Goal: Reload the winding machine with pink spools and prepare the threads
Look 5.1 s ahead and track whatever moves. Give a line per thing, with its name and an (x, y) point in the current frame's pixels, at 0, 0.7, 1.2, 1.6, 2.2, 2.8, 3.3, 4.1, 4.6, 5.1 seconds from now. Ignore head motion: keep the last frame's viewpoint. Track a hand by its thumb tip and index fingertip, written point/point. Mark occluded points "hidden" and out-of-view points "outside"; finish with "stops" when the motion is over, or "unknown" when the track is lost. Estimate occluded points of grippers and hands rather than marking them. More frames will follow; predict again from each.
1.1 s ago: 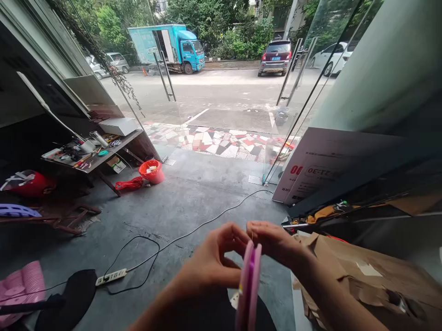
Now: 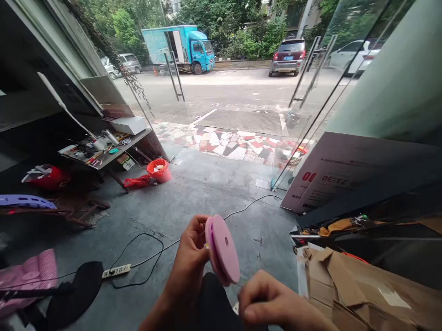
pink foam spool: (222, 249) (150, 205) (130, 167) (125, 146) (65, 159) (12, 177) outside (19, 144) (58, 147) (52, 160)
left hand: (231, 246)/(218, 232) (153, 199)/(150, 192) (131, 164)/(127, 163) (123, 146)/(117, 145) (63, 159)/(57, 157) (8, 180)/(4, 175) outside (21, 144)/(24, 141) (54, 148)/(56, 147) (52, 160)/(50, 157)
right hand: (248, 290)/(250, 297) (150, 172)/(159, 181) (124, 150)/(132, 156) (112, 133)/(120, 137) (48, 149)/(59, 153) (0, 168)/(11, 172) outside/(10, 158) (27, 142)/(31, 145) (58, 148)/(61, 147) (52, 163)/(52, 161)

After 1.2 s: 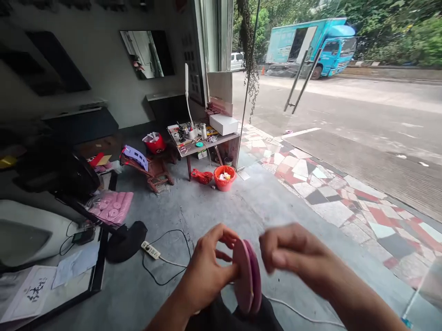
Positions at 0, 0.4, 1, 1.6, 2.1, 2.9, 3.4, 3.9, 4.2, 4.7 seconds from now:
pink foam spool: (247, 277) (238, 185) (168, 148) (134, 142) (133, 118) (153, 107) (170, 117) (163, 126) (157, 136) (161, 142)
left hand: (248, 266)/(239, 247) (233, 180)/(227, 172) (167, 147)/(164, 143) (131, 143)/(131, 138) (134, 116)/(135, 116) (153, 108)/(156, 106) (168, 117)/(170, 116) (163, 125)/(163, 123) (156, 135)/(158, 132) (161, 140)/(165, 140)
right hand: (264, 256)/(269, 271) (231, 153)/(236, 162) (162, 133)/(167, 138) (132, 131)/(136, 136) (139, 115)/(143, 119) (157, 107)/(158, 110) (170, 118)/(172, 117) (162, 128)/(163, 127) (156, 138)/(158, 135) (167, 140)/(169, 141)

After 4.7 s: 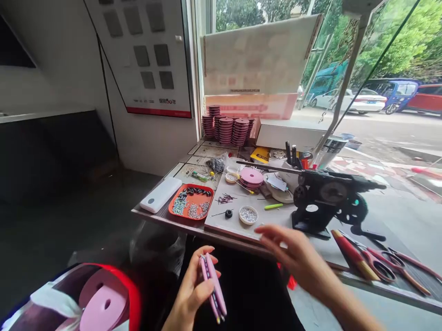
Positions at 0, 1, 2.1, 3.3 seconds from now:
pink foam spool: (213, 288) (222, 265) (225, 280) (228, 281)
left hand: (210, 280)/(209, 252) (220, 246)/(223, 246) (219, 250)/(228, 261) (224, 249)/(240, 276)
right hand: (258, 245)/(251, 241) (253, 271)/(254, 281) (233, 279)/(236, 290) (231, 283)/(234, 293)

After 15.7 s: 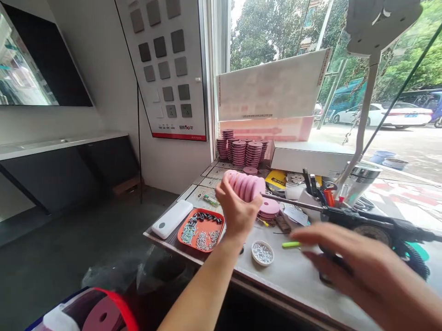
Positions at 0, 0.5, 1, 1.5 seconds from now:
stack of pink spools: (244, 186) (242, 191) (242, 193) (282, 203)
left hand: (252, 197)/(228, 174) (260, 200)/(223, 174) (223, 200)/(226, 182) (260, 213)/(262, 184)
right hand: (303, 233)/(290, 225) (243, 191)/(243, 173) (243, 189)/(240, 184) (279, 194)/(269, 183)

